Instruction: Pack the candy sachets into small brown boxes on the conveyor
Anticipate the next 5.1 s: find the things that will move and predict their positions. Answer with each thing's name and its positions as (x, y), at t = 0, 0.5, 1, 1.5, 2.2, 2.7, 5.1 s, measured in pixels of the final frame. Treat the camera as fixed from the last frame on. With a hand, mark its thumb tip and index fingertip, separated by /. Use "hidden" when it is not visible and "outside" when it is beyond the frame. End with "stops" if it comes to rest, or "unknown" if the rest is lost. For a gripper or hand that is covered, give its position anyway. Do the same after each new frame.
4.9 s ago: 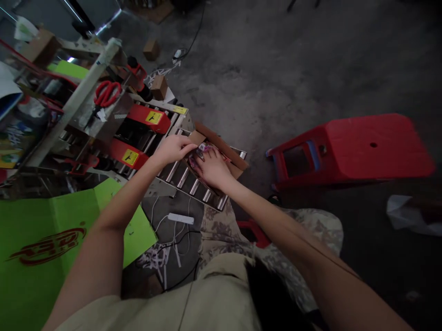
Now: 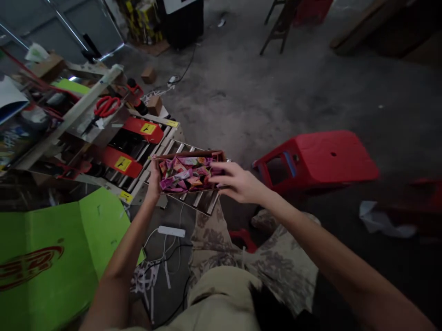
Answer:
small brown box of candy sachets: (188, 173) (192, 165) (190, 166) (191, 169) (201, 160) (202, 163) hidden
left hand: (157, 169)/(153, 154) (185, 178)/(192, 176) (186, 170)/(194, 170) (183, 177)/(185, 170) (187, 164)/(181, 153) (186, 162)/(185, 159) outside
right hand: (223, 186)/(218, 178) (204, 179)/(201, 172) (207, 178)/(203, 170) (206, 176)/(198, 167) (193, 163)/(195, 164) (197, 161)/(198, 141) unknown

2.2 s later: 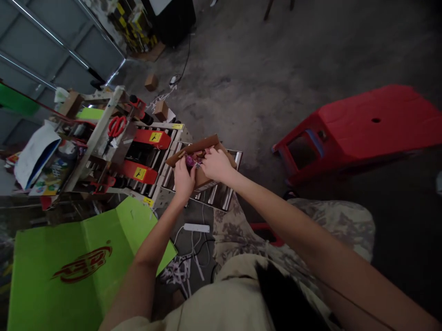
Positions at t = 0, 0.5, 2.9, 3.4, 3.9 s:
small brown box of candy sachets: hidden hidden hidden (337, 249) (200, 166)
right hand: (199, 163)/(203, 164) (202, 162)/(200, 142) unknown

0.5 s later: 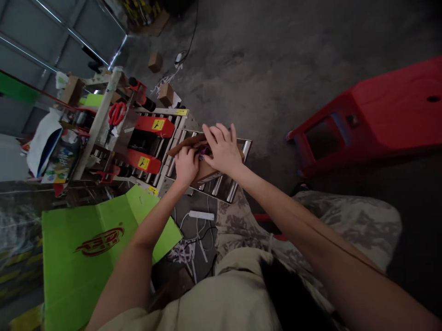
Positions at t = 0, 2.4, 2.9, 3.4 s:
small brown box of candy sachets: hidden hidden (354, 264) (202, 158)
left hand: (196, 154)/(195, 151) outside unknown

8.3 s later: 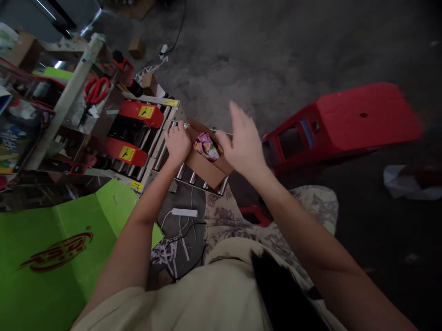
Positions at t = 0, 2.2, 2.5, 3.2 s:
small brown box of candy sachets: hidden (333, 218) (204, 154) (217, 155)
right hand: (210, 149)/(208, 135) (376, 294)/(358, 290) (252, 165)/(244, 173) (201, 168)/(194, 160)

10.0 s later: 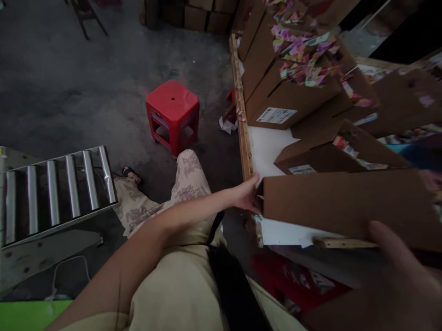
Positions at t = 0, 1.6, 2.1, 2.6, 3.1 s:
small brown box of candy sachets: hidden (39, 195) (52, 196) (63, 196) (54, 194)

